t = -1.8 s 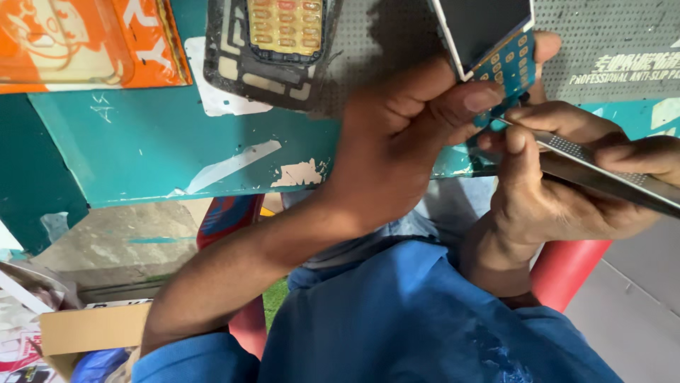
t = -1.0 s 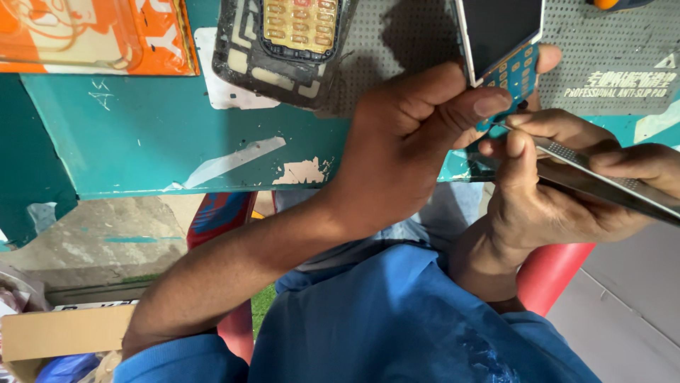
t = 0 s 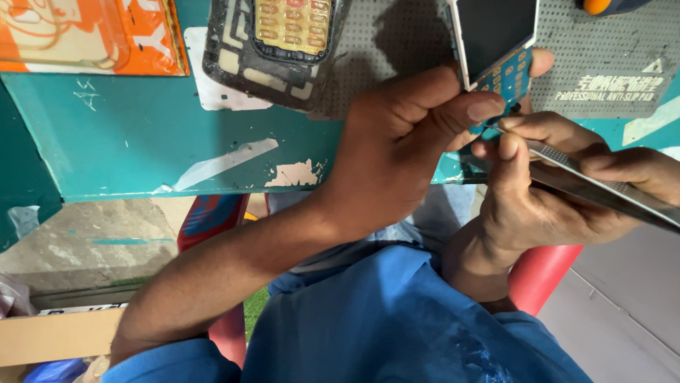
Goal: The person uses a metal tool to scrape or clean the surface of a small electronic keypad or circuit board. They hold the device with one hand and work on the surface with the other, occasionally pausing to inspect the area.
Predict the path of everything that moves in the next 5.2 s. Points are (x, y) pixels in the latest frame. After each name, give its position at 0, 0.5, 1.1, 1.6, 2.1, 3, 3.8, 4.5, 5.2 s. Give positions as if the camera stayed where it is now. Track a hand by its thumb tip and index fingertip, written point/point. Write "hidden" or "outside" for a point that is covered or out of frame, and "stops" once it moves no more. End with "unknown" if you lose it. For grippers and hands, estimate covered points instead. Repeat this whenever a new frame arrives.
long metal tweezers: (590, 181) (590, 183) (585, 188) (577, 188) (578, 188) (579, 181) (577, 185) (577, 183) (578, 198)
left hand: (484, 108)/(509, 83) (482, 111)/(503, 84) (481, 111)/(502, 92) (481, 114)/(500, 95) (481, 112)/(504, 90) (478, 111)/(497, 85) (476, 109)/(496, 86) (479, 106)/(499, 79) (473, 112)/(497, 86)
right hand: (517, 126)/(637, 140) (518, 128)/(625, 140) (510, 133)/(541, 143) (503, 135)/(525, 143) (506, 137)/(546, 136) (501, 133)/(526, 137) (501, 127)/(516, 138) (504, 133)/(604, 149) (504, 134)/(591, 148)

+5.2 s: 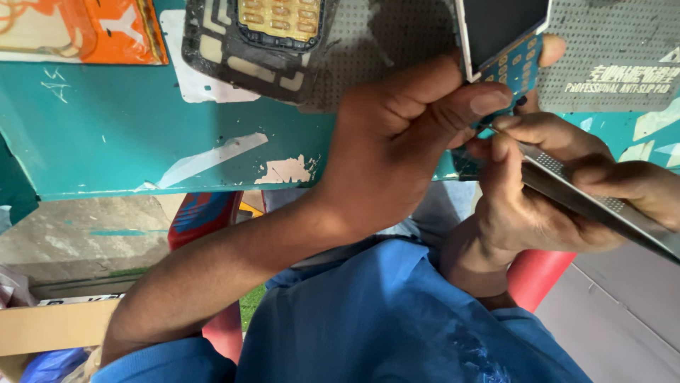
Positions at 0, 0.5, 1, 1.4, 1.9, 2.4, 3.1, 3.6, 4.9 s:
blue phone circuit board with screen: (506, 48) (492, 52) (502, 46) (503, 50) (508, 50) (510, 51) (514, 52) (518, 53) (512, 51)
long metal tweezers: (586, 196) (605, 166) (607, 185) (599, 182) (596, 175) (599, 174) (597, 170) (600, 168) (598, 161)
left hand: (479, 103)/(505, 75) (476, 106)/(497, 86) (483, 108)/(507, 77) (486, 109)/(509, 74) (489, 110)/(514, 75) (491, 111)/(511, 78) (496, 106)/(513, 85) (497, 108)/(516, 84) (494, 106)/(515, 70)
right hand: (510, 128)/(602, 143) (556, 135)/(658, 141) (537, 121)/(640, 146) (531, 119)/(610, 155) (534, 117)/(634, 145) (536, 112)/(627, 137) (536, 106)/(624, 124) (538, 106)/(626, 128) (538, 100)/(601, 115)

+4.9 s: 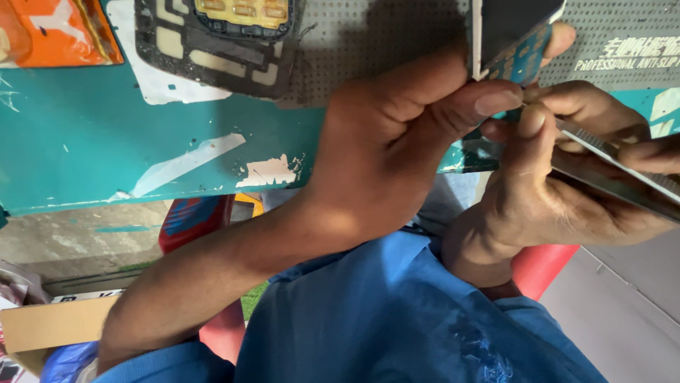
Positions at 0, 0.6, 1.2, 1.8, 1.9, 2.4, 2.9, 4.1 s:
left hand: (494, 106)/(517, 66) (494, 100)/(517, 68) (493, 102)/(521, 62) (507, 102)/(524, 67) (506, 101)/(523, 67) (494, 100)/(513, 71) (514, 95)/(537, 64) (494, 103)/(518, 83)
right hand: (542, 97)/(612, 114) (545, 99)/(626, 114) (544, 92)/(614, 108) (550, 96)/(611, 113) (549, 99)/(612, 118) (540, 101)/(625, 126) (542, 98)/(633, 129) (547, 107)/(640, 140)

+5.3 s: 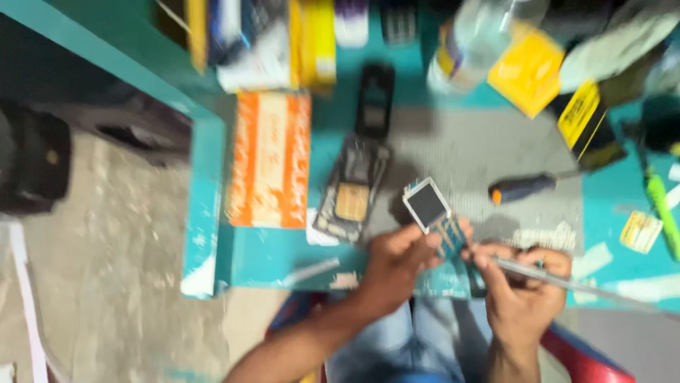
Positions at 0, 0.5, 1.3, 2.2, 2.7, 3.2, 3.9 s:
blue phone circuit board with screen: (433, 216) (436, 231) (451, 208) (464, 180) (470, 153) (476, 161) (473, 170)
long metal tweezers: (558, 282) (567, 290) (590, 265) (627, 250) (641, 241) (648, 252) (584, 258)
left hand: (435, 237)/(455, 230) (437, 250)/(456, 240) (449, 235)/(475, 211) (459, 209)/(485, 182) (467, 191)/(498, 157) (476, 200)/(502, 164) (469, 204)/(489, 185)
right hand: (482, 260)/(524, 261) (494, 278)/(530, 268) (502, 244)/(538, 236) (519, 228)/(571, 216) (526, 208)/(604, 211) (535, 206)/(603, 224) (507, 209)/(571, 237)

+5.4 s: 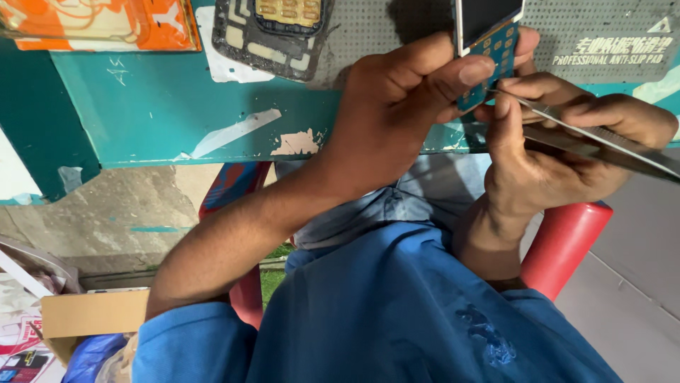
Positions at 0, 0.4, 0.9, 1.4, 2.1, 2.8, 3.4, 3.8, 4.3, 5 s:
blue phone circuit board with screen: (488, 37) (489, 42) (489, 49) (487, 52) (485, 51) (487, 52) (485, 49) (480, 48) (480, 50) (498, 36)
long metal tweezers: (595, 140) (590, 136) (584, 135) (582, 139) (580, 136) (578, 139) (581, 140) (576, 144) (588, 152) (596, 162)
left hand: (480, 72)/(502, 52) (473, 75)/(496, 60) (476, 73)/(496, 68) (474, 75)/(498, 67) (474, 66)/(489, 74) (474, 69)/(481, 81) (472, 68)/(493, 63) (468, 68)/(491, 63) (461, 70)/(486, 62) (482, 70)/(497, 59)
right hand: (507, 86)/(575, 101) (508, 88)/(584, 100) (505, 87)/(577, 93) (505, 89)/(568, 97) (504, 87)/(568, 95) (504, 89)/(572, 91) (501, 89)/(565, 98) (499, 89)/(559, 109) (512, 100)/(582, 103) (545, 123)/(605, 141)

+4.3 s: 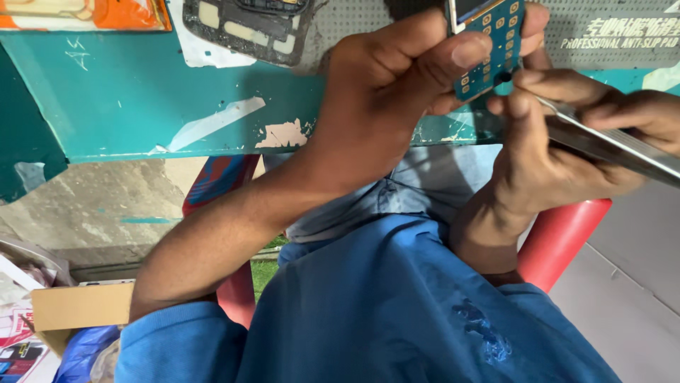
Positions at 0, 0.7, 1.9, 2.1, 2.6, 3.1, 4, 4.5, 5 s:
blue phone circuit board with screen: (488, 30) (509, 12) (526, 1) (527, 2) (525, 4) (525, 3) (523, 5) stops
long metal tweezers: (603, 141) (612, 153) (601, 160) (601, 160) (599, 163) (597, 158) (599, 152) (595, 149) (592, 156)
left hand: (467, 53)/(494, 43) (491, 53)/(506, 39) (495, 56)/(514, 28) (494, 59)/(526, 17) (492, 57)/(521, 18) (498, 53)/(531, 6) (495, 56)/(517, 23) (495, 53)/(521, 19) (506, 48)/(527, 13)
right hand: (521, 84)/(598, 86) (558, 110)/(623, 129) (542, 92)/(607, 121) (540, 88)/(612, 119) (544, 94)/(603, 108) (544, 86)/(605, 106) (546, 83)/(600, 106) (543, 81)/(588, 94) (535, 87)/(589, 110)

